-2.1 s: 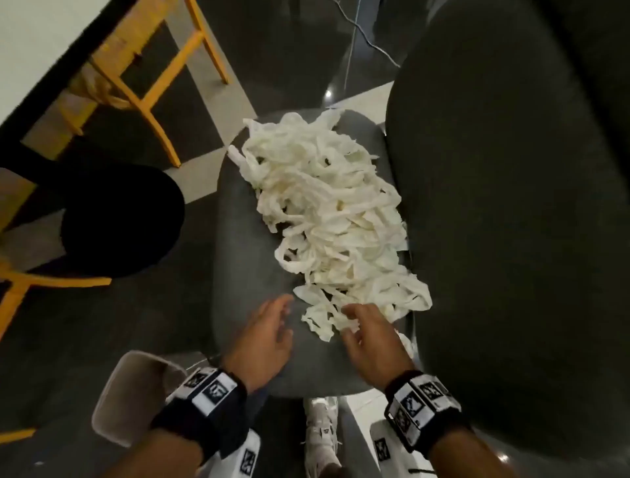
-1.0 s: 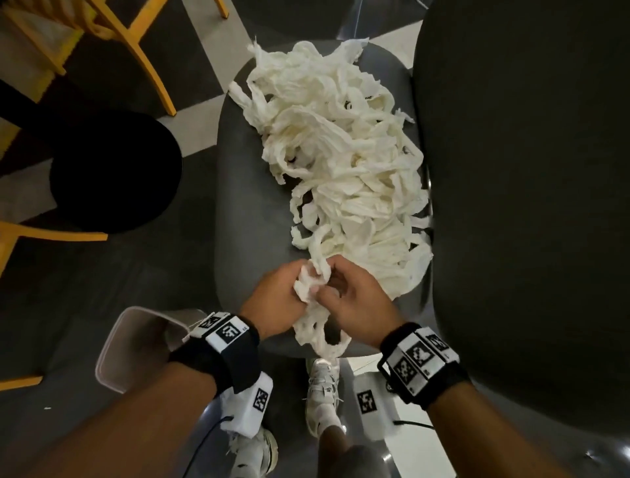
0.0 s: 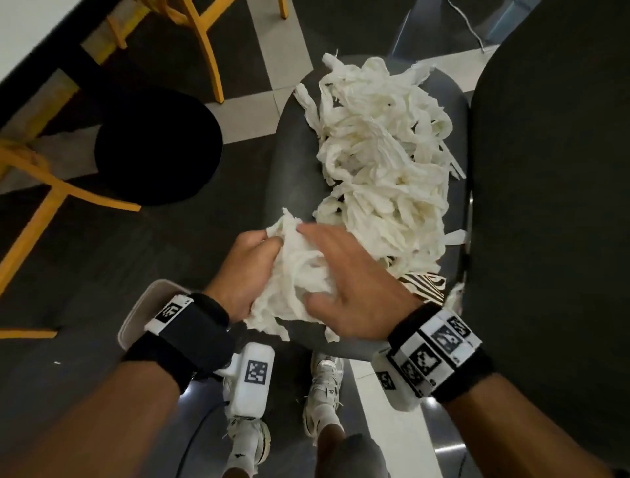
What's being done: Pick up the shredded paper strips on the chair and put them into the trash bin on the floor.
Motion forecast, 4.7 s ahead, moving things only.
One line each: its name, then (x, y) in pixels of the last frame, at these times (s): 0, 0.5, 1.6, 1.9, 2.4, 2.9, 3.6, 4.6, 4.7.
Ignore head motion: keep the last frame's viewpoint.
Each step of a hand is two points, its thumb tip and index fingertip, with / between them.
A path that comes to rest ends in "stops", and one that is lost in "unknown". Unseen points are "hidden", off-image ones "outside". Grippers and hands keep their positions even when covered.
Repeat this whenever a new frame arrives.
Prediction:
beige trash bin: (148, 309) (148, 309) (148, 309) (157, 329) (203, 311) (209, 313) stops
bunch of white paper strips: (292, 276) (226, 274) (176, 322) (221, 307) (221, 307) (221, 307) (221, 307) hidden hidden
bunch of white paper strips: (379, 232) (379, 232) (379, 232) (379, 232) (379, 232) (379, 232) (343, 279) (281, 267) (260, 265)
left hand: (287, 243)/(300, 254) (168, 259)/(191, 252) (123, 341)/(105, 321) (134, 361)/(129, 343) (181, 350)/(176, 327) (178, 316)/(179, 298) (314, 272)/(332, 254) (246, 255)/(255, 231) (240, 259)/(255, 241)
right hand: (301, 291)/(296, 228) (198, 263)/(191, 256) (142, 329)/(148, 311) (184, 322)/(182, 310) (228, 328)/(237, 322) (218, 319)/(213, 325) (396, 258)/(385, 255) (303, 289)/(311, 273) (257, 279)/(259, 256)

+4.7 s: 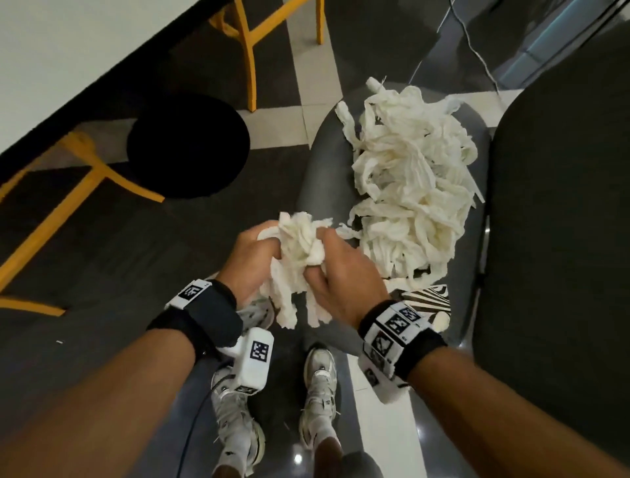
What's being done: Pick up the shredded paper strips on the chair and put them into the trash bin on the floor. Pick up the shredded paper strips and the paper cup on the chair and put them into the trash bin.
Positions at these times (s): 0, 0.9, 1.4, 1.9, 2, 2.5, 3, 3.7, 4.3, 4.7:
beige trash bin: (256, 313) (256, 313) (245, 306) (195, 249) (196, 246) (195, 235) (217, 301) (226, 309) (216, 298) (216, 298)
bunch of white paper strips: (293, 258) (220, 307) (157, 275) (157, 275) (157, 275) (157, 275) (157, 275) (213, 307) (227, 296) (227, 296)
loose white paper scraps: hidden (239, 249) (239, 249) (242, 256) (247, 254) (250, 249) (172, 283) hidden hidden hidden
left hand: (286, 246)/(301, 232) (208, 314)/(210, 284) (189, 312)/(183, 308) (139, 272)/(136, 272) (139, 268)/(136, 268) (142, 257)/(138, 257) (167, 313)/(164, 313) (180, 322)/(183, 318) (295, 280)/(293, 256) (405, 275)/(407, 223)
right hand: (306, 264)/(309, 244) (235, 305)/(238, 283) (243, 281)/(243, 281) (236, 250)/(247, 237) (242, 254)/(252, 233) (245, 236)/(251, 236) (185, 293)/(185, 289) (221, 312)/(228, 302) (313, 265)/(304, 261) (422, 303)/(444, 287)

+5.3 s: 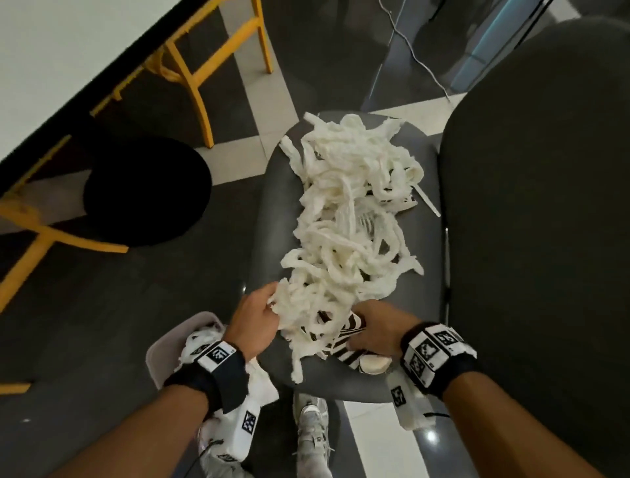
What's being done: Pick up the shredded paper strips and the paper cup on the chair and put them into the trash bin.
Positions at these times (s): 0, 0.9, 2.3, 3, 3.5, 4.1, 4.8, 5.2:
beige trash bin: (184, 352) (184, 352) (184, 352) (187, 364) (150, 327) (148, 317) (197, 375) (185, 375)
paper strips with striped paper cup: (317, 310) (246, 304) (157, 357) (131, 344) (131, 344) (131, 344) (186, 382) (194, 377)
small white paper scrap: hidden hidden (220, 312) (220, 312) (234, 316) (217, 270) hidden hidden
left hand: (278, 305)/(298, 291) (285, 334)/(276, 296) (180, 366)/(168, 347) (151, 376)/(140, 370) (108, 343)/(105, 340) (106, 330)/(109, 325) (152, 374)/(150, 365) (161, 326)/(163, 311)
right hand: (349, 345)/(350, 329) (260, 293)/(267, 295) (199, 353)/(197, 343) (215, 333)/(213, 328) (234, 308)/(240, 303) (217, 274)/(223, 280) (188, 375)/(195, 363) (172, 347)/(163, 356)

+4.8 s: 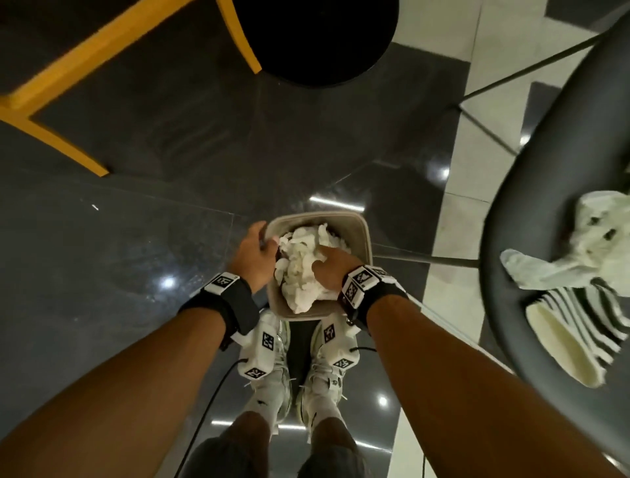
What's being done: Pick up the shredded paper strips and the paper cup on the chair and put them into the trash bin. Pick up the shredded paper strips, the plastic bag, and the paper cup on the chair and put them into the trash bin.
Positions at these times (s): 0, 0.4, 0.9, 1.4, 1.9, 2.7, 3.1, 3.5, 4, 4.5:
beige trash bin: (318, 264) (339, 266) stops
paper strips with striped paper cup: (305, 266) (336, 269) (336, 269) (336, 269) (336, 269) (336, 269) hidden hidden hidden hidden
paper strips with striped paper cup: (579, 306) (579, 306) (627, 258) (610, 258) outside (393, 219) (317, 257) (310, 258) (346, 263) hidden
left hand: (275, 235)/(270, 221) (410, 179)/(411, 156) (621, 363)/outside outside outside (408, 246)/(376, 212) (303, 274)/(296, 230) (303, 252)/(304, 248) (327, 214)/(323, 201) outside
right hand: (315, 260)/(317, 248) (467, 227)/(432, 232) outside outside/(627, 266) outside (425, 224)/(418, 191) (336, 262)/(339, 241) (320, 265)/(336, 229) (375, 249)/(372, 224) outside

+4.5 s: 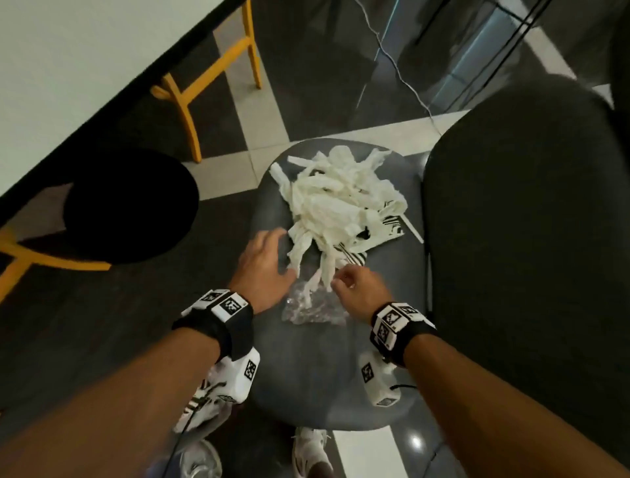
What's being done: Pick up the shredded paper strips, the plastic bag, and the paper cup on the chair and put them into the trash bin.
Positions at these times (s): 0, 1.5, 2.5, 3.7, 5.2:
bunch of white paper strips: (335, 202) (227, 289) (180, 391) (193, 366) hidden
clear plastic bag with paper strips: (315, 306) (315, 306) hidden (333, 298) (290, 266)
zebra-striped paper cup: (351, 256) (351, 256) hidden (359, 267) (373, 236)
left hand: (294, 270)/(283, 232) (216, 268)/(233, 278) (168, 389)/(169, 389) (330, 325)/(318, 266) (269, 309)/(273, 297)
right hand: (333, 282)/(333, 283) (231, 260)/(233, 261) (191, 380)/(192, 367) (371, 280)/(365, 270) (371, 246)/(379, 246)

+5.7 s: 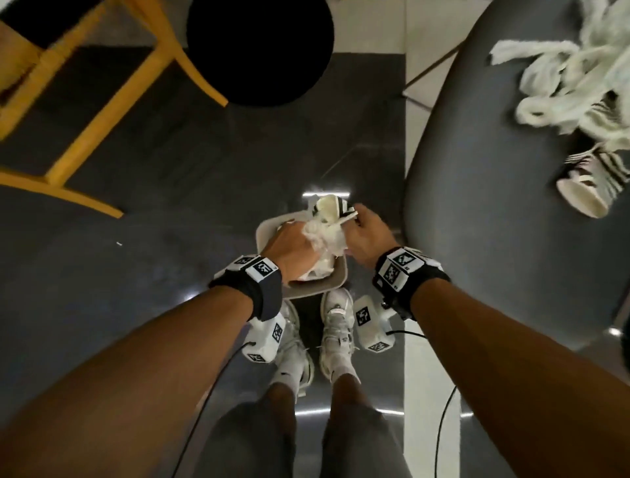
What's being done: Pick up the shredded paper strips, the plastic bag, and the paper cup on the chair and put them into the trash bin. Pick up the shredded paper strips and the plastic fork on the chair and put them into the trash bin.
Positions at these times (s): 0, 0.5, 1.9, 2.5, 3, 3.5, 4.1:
clear plastic bag with paper strips: (323, 239) (299, 240) hidden hidden hidden hidden hidden
zebra-striped paper cup: (333, 208) (315, 243) hidden hidden hidden hidden hidden
paper strips with plastic fork and striped cups: (586, 94) hidden (557, 106) (518, 133) (533, 145) (523, 138) (483, 132)
left hand: (314, 239)/(313, 235) (283, 252)/(281, 236) (621, 122)/outside (570, 99)/(577, 90) outside/(625, 86) (625, 122)/(592, 92) (579, 113)/(542, 95)
right hand: (339, 218)/(336, 216) (315, 251)/(315, 251) outside outside (599, 154)/(613, 142) (591, 128)/(588, 112) (548, 119)/(535, 96)

